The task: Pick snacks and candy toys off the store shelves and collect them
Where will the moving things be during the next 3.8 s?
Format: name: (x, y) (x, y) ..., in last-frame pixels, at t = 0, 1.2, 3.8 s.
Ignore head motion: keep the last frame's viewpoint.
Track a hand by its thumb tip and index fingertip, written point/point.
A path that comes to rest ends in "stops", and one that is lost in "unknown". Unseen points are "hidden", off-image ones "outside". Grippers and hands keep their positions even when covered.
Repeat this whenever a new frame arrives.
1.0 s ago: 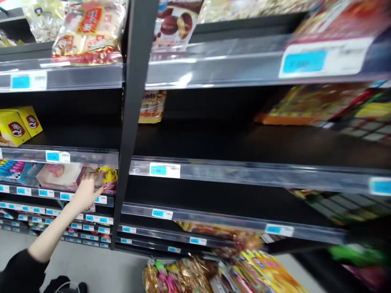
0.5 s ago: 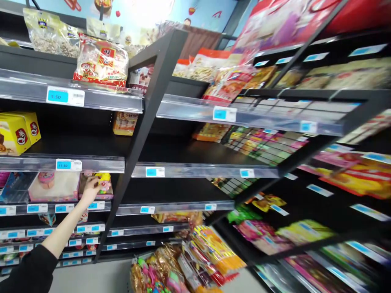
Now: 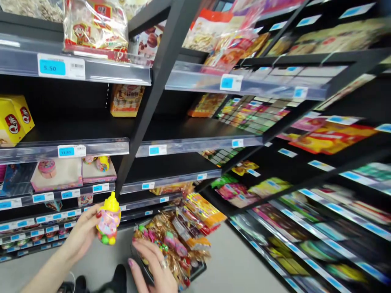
yellow-capped candy bottle toy: (109, 221) (76, 275) (196, 237)
left hand: (104, 214)/(107, 214) (91, 246)/(103, 239) unknown
right hand: (132, 260)/(129, 244) (105, 238)/(102, 239) (185, 246)/(187, 251)

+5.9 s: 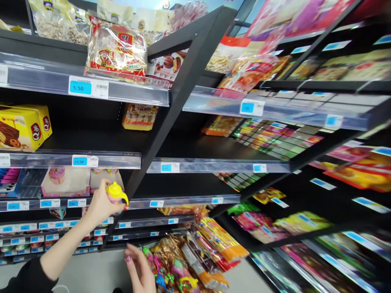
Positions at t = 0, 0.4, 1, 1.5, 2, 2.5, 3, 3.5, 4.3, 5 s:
yellow-capped candy bottle toy: (115, 196) (99, 257) (85, 283) outside outside (116, 272) outside (230, 286) (209, 269) (215, 272)
yellow-orange cake pack: (222, 238) (222, 238) (222, 238) (222, 238) (222, 238) (222, 238) (222, 238) (222, 238) (222, 238) (225, 247)
left hand: (123, 206)/(112, 189) (106, 258)/(97, 233) (79, 253)/(83, 241) (79, 263)/(83, 257) (84, 257)/(86, 251) (105, 252)/(101, 233) (190, 282)/(185, 282) (166, 246)/(161, 241) (151, 274)/(144, 268) unknown
right hand: (130, 252)/(128, 241) (115, 261)/(112, 273) outside/(92, 291) (103, 251)/(100, 256) (106, 244)/(103, 248) outside outside/(189, 291) (226, 286)/(229, 286) (207, 270)/(215, 274) (236, 239)/(239, 241)

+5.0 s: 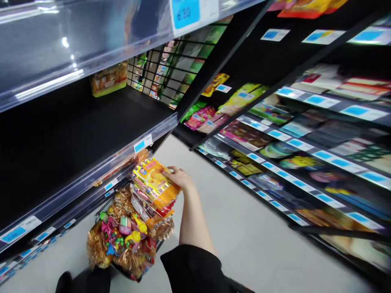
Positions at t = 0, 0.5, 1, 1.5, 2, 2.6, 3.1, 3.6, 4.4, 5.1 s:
yellow-orange cake pack: (156, 182) (151, 188) (146, 188) (94, 268) (95, 261) (86, 262) (83, 274) (81, 274) (81, 276) (84, 272)
red cake pack: (156, 208) (156, 208) (156, 208) (153, 197) (152, 197) (145, 202) (137, 208) (132, 208) (127, 207) (125, 202)
white and brown chocolate pie pack: (144, 207) (144, 207) (144, 207) (144, 207) (144, 207) (144, 207) (144, 207) (144, 207) (144, 207) (150, 191)
right hand: (161, 171)/(167, 169) (159, 177)/(161, 180) (163, 177)/(163, 181) (160, 187)/(163, 186) (159, 187)/(161, 187) unknown

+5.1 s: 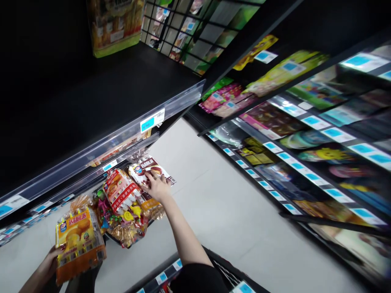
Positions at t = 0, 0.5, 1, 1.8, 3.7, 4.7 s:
yellow-orange cake pack: (79, 242) (87, 234) (84, 228) (87, 222) (137, 184) (137, 184)
white and brown chocolate pie pack: (150, 173) (147, 178) (143, 182) (148, 188) hidden hidden
left hand: (67, 248)/(70, 238) (75, 239)/(78, 232) (72, 234)/(75, 231) (75, 226)/(78, 222) (24, 277)/(21, 286) outside

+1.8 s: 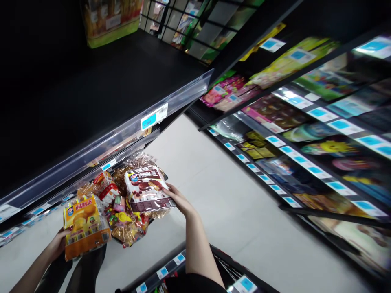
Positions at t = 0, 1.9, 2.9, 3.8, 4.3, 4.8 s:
yellow-orange cake pack: (86, 225) (137, 183) stops
left hand: (73, 229)/(77, 224) (22, 283)/(19, 292) outside unknown
right hand: (162, 188)/(161, 184) (166, 245)/(164, 242) unknown

